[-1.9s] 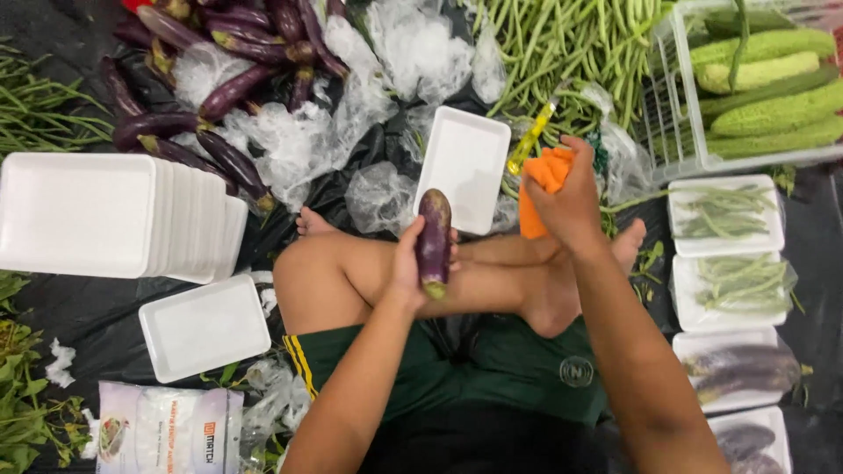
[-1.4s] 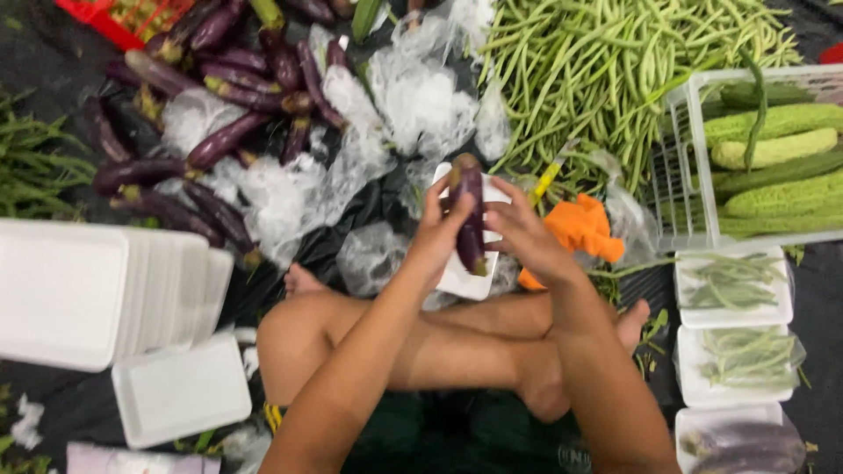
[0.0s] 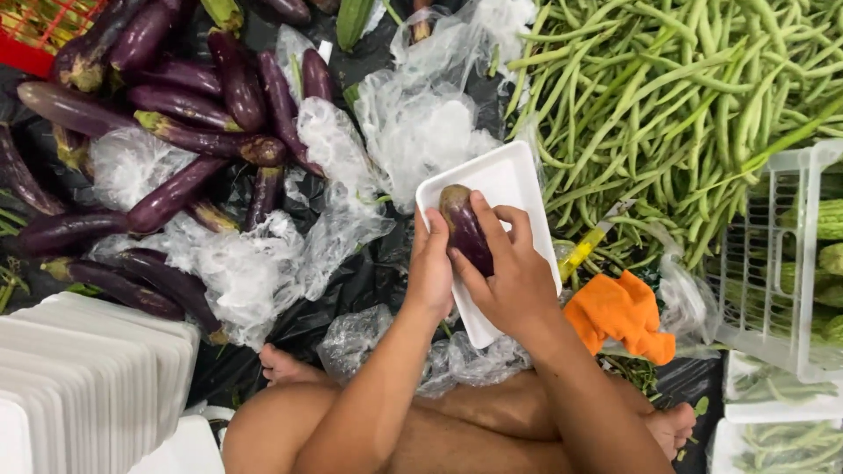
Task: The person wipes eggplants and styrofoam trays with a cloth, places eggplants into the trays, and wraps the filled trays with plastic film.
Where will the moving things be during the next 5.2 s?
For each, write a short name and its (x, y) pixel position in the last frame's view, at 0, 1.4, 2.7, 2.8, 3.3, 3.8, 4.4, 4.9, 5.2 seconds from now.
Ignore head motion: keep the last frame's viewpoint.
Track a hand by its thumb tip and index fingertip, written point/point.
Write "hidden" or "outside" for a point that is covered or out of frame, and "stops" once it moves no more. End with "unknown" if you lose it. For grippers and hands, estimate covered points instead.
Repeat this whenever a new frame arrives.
short purple eggplant: (466, 232) (447, 272) hidden hidden (494, 312) stops
orange cloth: (619, 315) (619, 315) (571, 293) (544, 280) (439, 207) (486, 243) (504, 248) (491, 244) (501, 235)
white styrofoam tray: (490, 241) (465, 266) stops
left hand: (432, 210)/(424, 190) (405, 193)/(379, 185) (538, 308)/(543, 230) (526, 294)/(512, 207) (428, 220)/(344, 170) (482, 257)/(443, 245) (441, 265)/(438, 219) (468, 308)/(450, 253) (468, 263)/(424, 263)
right hand: (458, 254)/(477, 192) (427, 282)/(460, 233) (595, 346)/(634, 304) (579, 315)/(601, 282) (454, 304)/(489, 215) (482, 294)/(502, 222) (553, 279)/(543, 232) (539, 259)/(534, 215) (540, 251)/(561, 216)

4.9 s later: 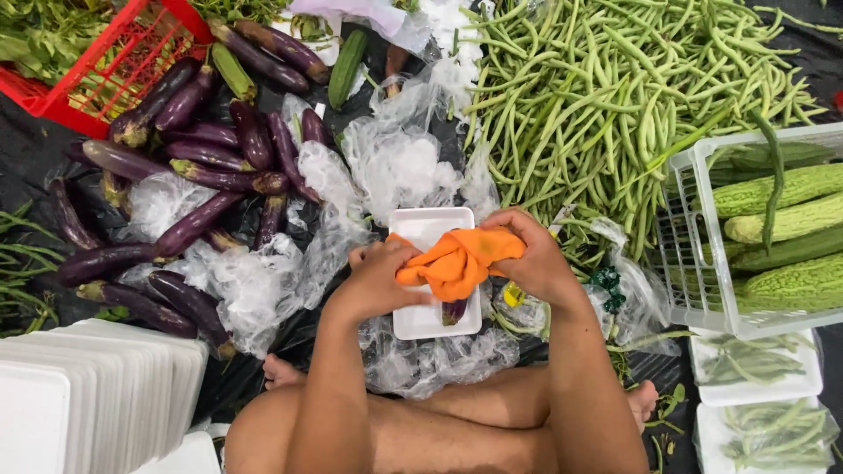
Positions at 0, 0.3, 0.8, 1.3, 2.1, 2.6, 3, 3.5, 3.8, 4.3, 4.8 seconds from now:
orange cloth: (458, 261) (463, 249) (463, 237) (446, 256) (493, 350) (491, 412) (477, 441) (499, 449) (522, 445) outside outside
left hand: (436, 304)/(422, 265) (431, 263)/(396, 265) (434, 257)/(421, 261) (449, 241)/(445, 227) (488, 369)/(478, 334) (478, 405)/(478, 381) (469, 429)/(463, 418) (477, 463)/(468, 454) (450, 432)/(437, 430) outside outside
right hand: (491, 262)/(482, 227) (488, 253)/(500, 224) (471, 237)/(478, 208) (457, 230)/(437, 221) (491, 383)/(519, 328) (499, 435)/(518, 409) outside outside/(524, 431) outside/(558, 457) outside outside

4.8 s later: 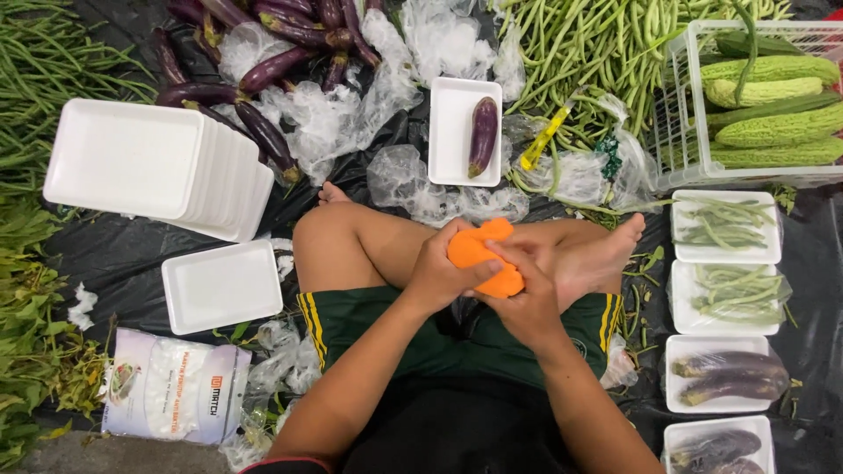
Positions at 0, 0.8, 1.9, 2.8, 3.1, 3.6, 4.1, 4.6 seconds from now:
orange cloth: (485, 257) (503, 265) (505, 250) (507, 276) (514, 264) (509, 271) (548, 227) (529, 237)
left hand: (503, 266)/(485, 250) (505, 264)/(490, 246) (440, 261)/(429, 251) (487, 254)/(486, 269) (509, 241)/(496, 266) (499, 228)/(493, 260) (438, 203)/(424, 197) (357, 197)/(344, 192)
right hand: (467, 288)/(491, 241) (488, 303)/(520, 264) (496, 263)/(527, 255) (510, 274)/(505, 276) (519, 252)/(512, 241) (504, 269)/(489, 247) (529, 231)/(551, 212) (507, 236)/(529, 228)

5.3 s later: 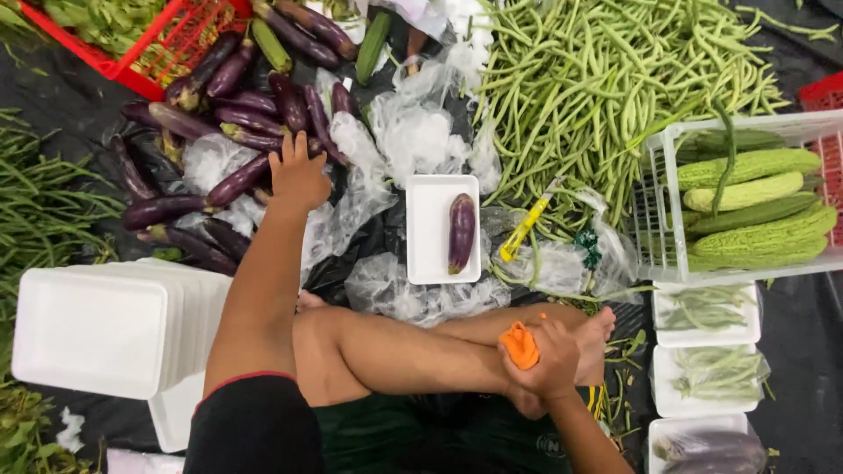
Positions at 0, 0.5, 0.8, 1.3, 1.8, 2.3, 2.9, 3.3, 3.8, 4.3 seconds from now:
long purple eggplant: (267, 141) (283, 239) (385, 363) (448, 388) (446, 383) (449, 399) (439, 402) (440, 369) (434, 391) (441, 403)
orange cloth: (519, 345) (520, 348) (530, 350) (481, 374) (443, 393) (443, 408) (459, 374) (442, 403) (461, 364) outside
left hand: (320, 176)/(319, 156) (304, 222)/(266, 206) (345, 292)/(359, 277) (435, 307)/(456, 316) (434, 310)/(454, 328) (439, 311)/(449, 329) (437, 309)/(461, 318) (434, 308)/(457, 319) (436, 300)/(461, 309) (434, 305)/(461, 320)
right hand: (502, 344)/(519, 329) (500, 347)/(523, 341) (507, 348)/(533, 348) (452, 368)/(482, 367) (421, 396)/(451, 390) (414, 421)/(438, 399) (439, 365)/(457, 369) (420, 396)/(438, 398) (438, 355)/(456, 354) outside

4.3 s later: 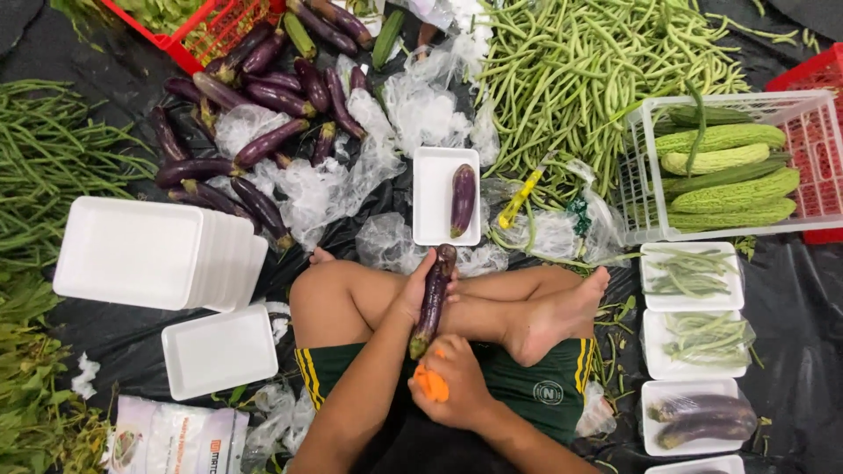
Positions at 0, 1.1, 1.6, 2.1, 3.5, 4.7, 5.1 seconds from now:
orange cloth: (431, 383) (457, 277) (444, 376) (455, 283) (448, 353) (484, 255) (424, 352)
left hand: (430, 248)/(455, 263) (435, 245)/(459, 264) (436, 245)/(454, 263) (433, 248)/(463, 265) (430, 245)/(451, 258) (456, 261)/(451, 264) (439, 249)/(452, 267)
right hand: (414, 383)/(420, 369) (434, 270)/(458, 278) (412, 384)/(431, 375) (433, 276)/(452, 271) (429, 354)/(435, 342) (460, 245)/(480, 250) (403, 351)/(418, 340)

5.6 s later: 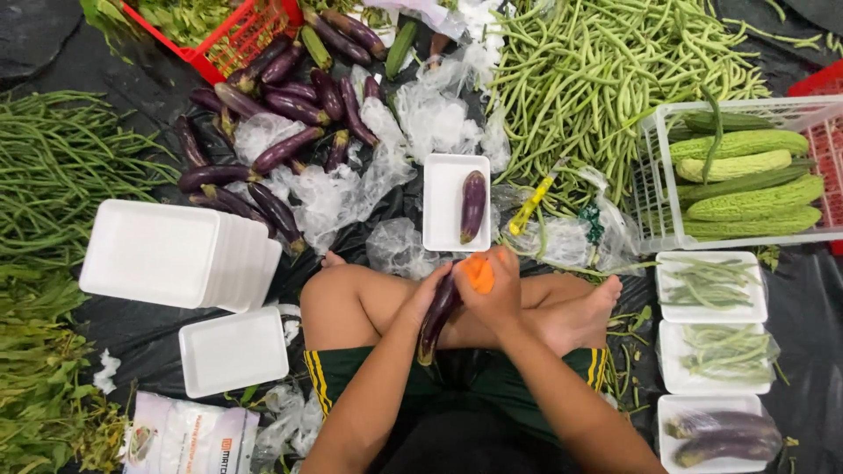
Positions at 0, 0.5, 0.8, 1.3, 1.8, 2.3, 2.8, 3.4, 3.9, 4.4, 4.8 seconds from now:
long purple eggplant: (441, 308) (446, 305) (451, 305) (444, 298) (441, 307) (456, 173) (468, 172) (429, 169) (445, 179) (439, 183) (474, 181)
orange cloth: (478, 273) (475, 331) (502, 260) (444, 348) (532, 291) (502, 160) (502, 141) (460, 175) (498, 153) (466, 171) (503, 153)
left hand: (453, 261)/(464, 272) (460, 254)/(459, 257) (466, 259)/(459, 266) (447, 254)/(468, 275) (444, 264)/(452, 265) (449, 138)/(457, 138) (477, 147)/(468, 141) (420, 140)/(417, 134) (433, 148)/(451, 147) (426, 151)/(444, 157) (466, 153)/(475, 148)
right hand: (453, 267)/(472, 265) (449, 332)/(463, 324) (478, 251)/(497, 251) (419, 344)/(435, 335) (516, 283)/(525, 285) (484, 153)/(491, 152) (496, 129)/(498, 133) (449, 183)/(451, 172) (484, 146)/(492, 150) (453, 176)/(457, 169) (493, 149)/(499, 146)

